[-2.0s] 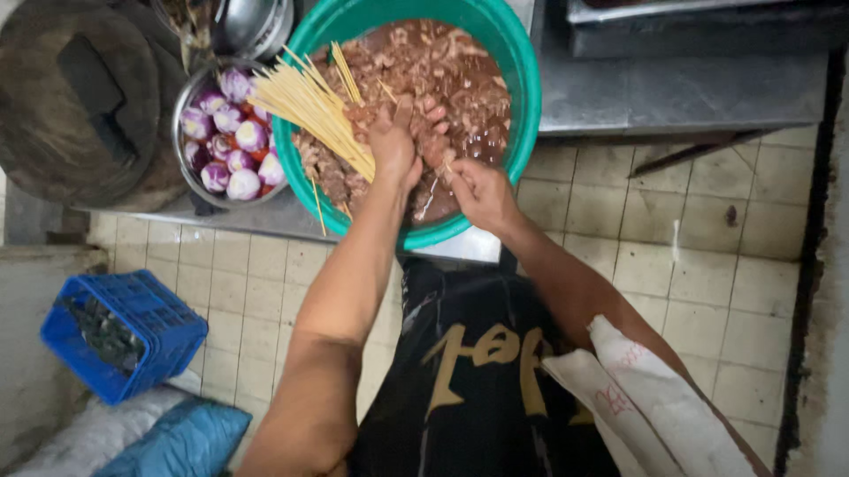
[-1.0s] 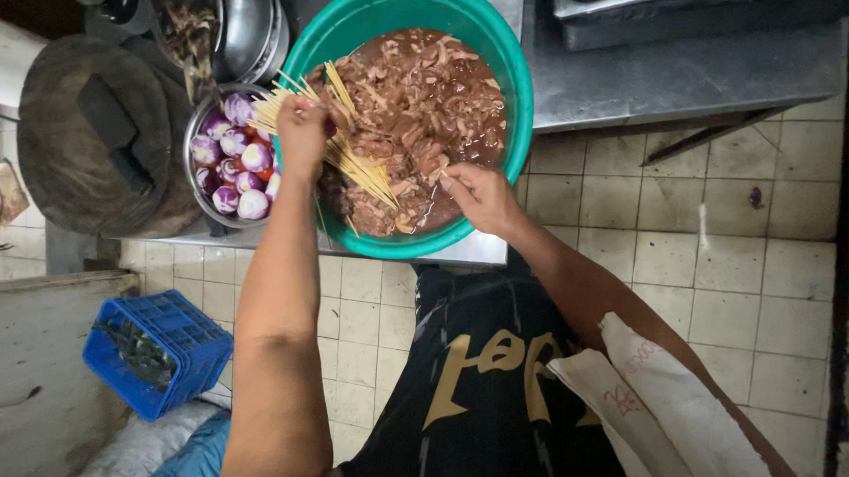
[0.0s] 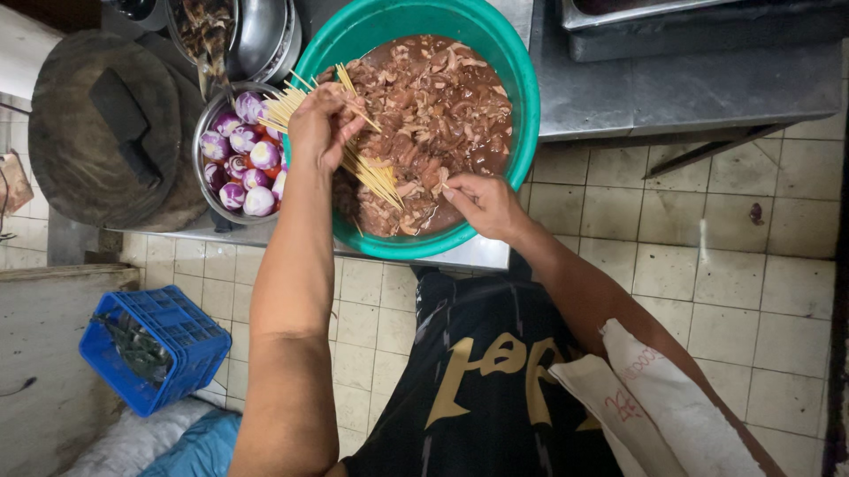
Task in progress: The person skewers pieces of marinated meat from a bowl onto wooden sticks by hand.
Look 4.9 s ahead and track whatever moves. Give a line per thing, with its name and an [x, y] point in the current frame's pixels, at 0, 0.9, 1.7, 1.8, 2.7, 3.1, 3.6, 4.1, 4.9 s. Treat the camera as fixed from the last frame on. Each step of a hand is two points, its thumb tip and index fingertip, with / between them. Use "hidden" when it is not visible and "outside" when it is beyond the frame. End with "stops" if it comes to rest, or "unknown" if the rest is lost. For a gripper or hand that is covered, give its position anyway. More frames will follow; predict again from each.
wooden skewer with meat: [411, 158] [413, 153] [415, 156] [414, 156] [418, 156] [426, 154] [426, 145] [432, 141] [423, 142]
marinated meat piece: [345, 110] [350, 105] [363, 109] [366, 111] [386, 110] [403, 116] [421, 136] hidden hidden
left hand: [335, 92]/[339, 88] [331, 83]/[337, 79] [358, 96]/[359, 90] [362, 98]/[361, 95] [361, 87]/[375, 92] [379, 92]/[396, 99] [416, 105]/[413, 97] [427, 121]/[419, 110] [341, 116]/[340, 99]

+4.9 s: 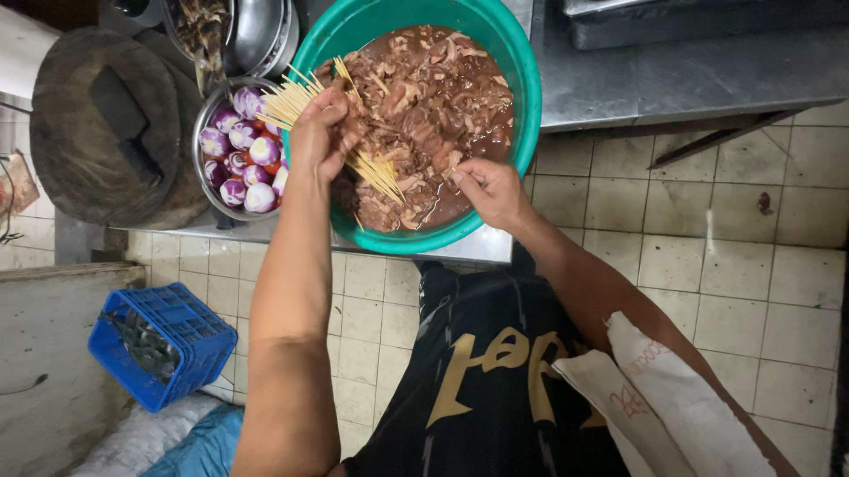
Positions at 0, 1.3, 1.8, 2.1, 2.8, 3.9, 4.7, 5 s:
wooden skewer with meat: [424, 134] [450, 114] [436, 130] [424, 136] [420, 139] [421, 129] stops
marinated meat strip: [352, 127] [384, 114] [374, 97] [331, 89] [335, 71] [350, 70] [363, 74] [362, 73]
left hand: [342, 108]/[341, 91] [372, 100]/[380, 100] [356, 89]/[366, 84] [314, 58]/[324, 55] [312, 48]/[320, 42] [358, 67]/[330, 39] [337, 59]/[348, 53] [361, 65]/[359, 54]
right hand: [457, 177]/[452, 176] [469, 161]/[464, 164] [463, 171]/[459, 170] stops

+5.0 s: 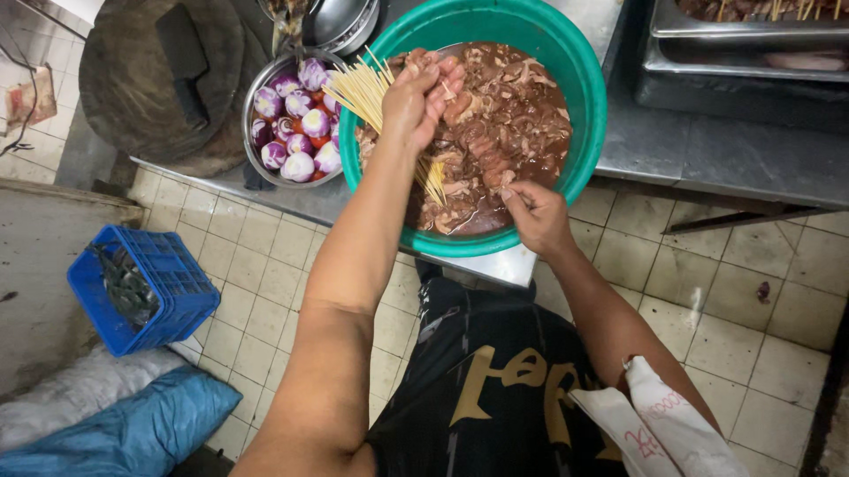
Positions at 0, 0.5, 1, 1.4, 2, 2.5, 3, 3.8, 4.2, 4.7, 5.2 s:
wooden skewer with meat: [480, 144] [479, 142] [483, 145] [469, 150] [478, 148] [475, 151] [476, 156] [503, 149] [506, 148] [497, 145] [498, 144]
marinated meat strip: [431, 76] [434, 78] [449, 87] [418, 82] [431, 85] [444, 103] [439, 99] hidden hidden hidden hidden
left hand: [433, 68]/[433, 57] [428, 63]/[430, 58] [446, 76]/[450, 73] [407, 59]/[415, 60] [423, 67]/[428, 61] [438, 88]/[444, 86] [424, 78]/[437, 76] [446, 103]/[447, 97] [441, 136]/[441, 131] [420, 94]/[421, 99] [430, 142]/[423, 137]

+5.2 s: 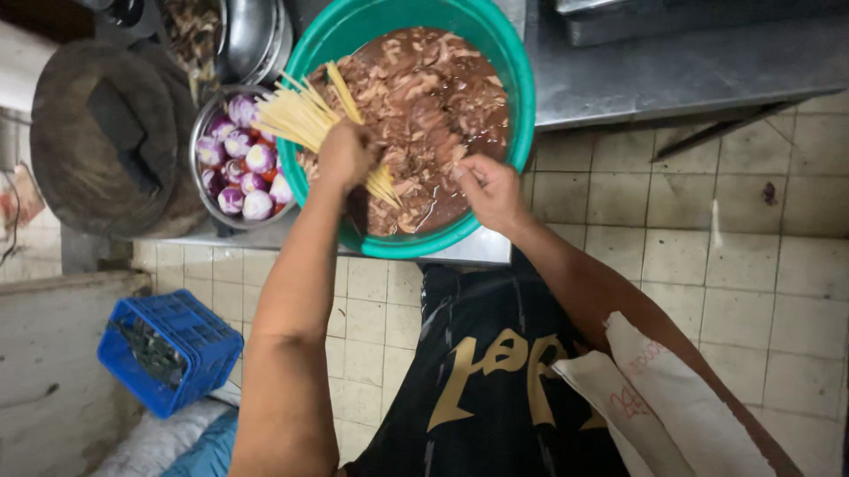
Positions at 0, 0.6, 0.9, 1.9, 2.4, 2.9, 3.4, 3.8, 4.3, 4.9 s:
wooden skewer with meat: [432, 126] [430, 130] [434, 130] [429, 132] [428, 131] [424, 131] [417, 140] [411, 142] stops
marinated meat chunk: hidden hidden hidden [356, 123] [360, 115] [354, 117] [350, 124] [350, 97] [358, 95] [382, 111]
left hand: [375, 138]/[368, 136] [377, 129]/[376, 133] [389, 144]/[381, 142] [361, 120]/[359, 95] [366, 103]/[371, 97] [357, 97]/[359, 97] [345, 108]/[349, 112] [323, 82]/[334, 77] [344, 75]/[352, 74] [360, 91]/[368, 89]
right hand: [457, 169]/[454, 170] [458, 174]/[455, 174] [460, 173]/[456, 174] [458, 173]/[455, 175] [457, 173]/[453, 175] [456, 175]/[453, 175] [454, 178]/[452, 180] [452, 181]/[451, 183] stops

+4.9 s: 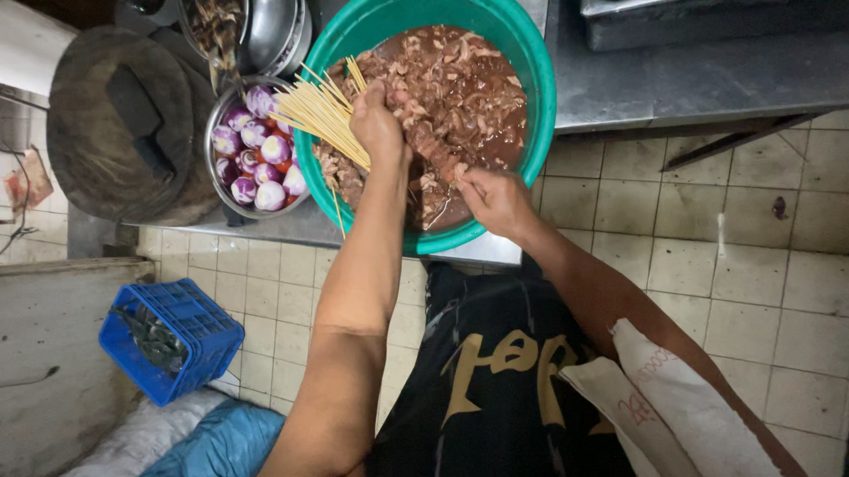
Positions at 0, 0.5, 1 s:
marinated meat chunk: [397, 106] [419, 108] [426, 126]
left hand: [375, 86]/[384, 83] [396, 85]/[405, 82] [410, 96]/[417, 85]

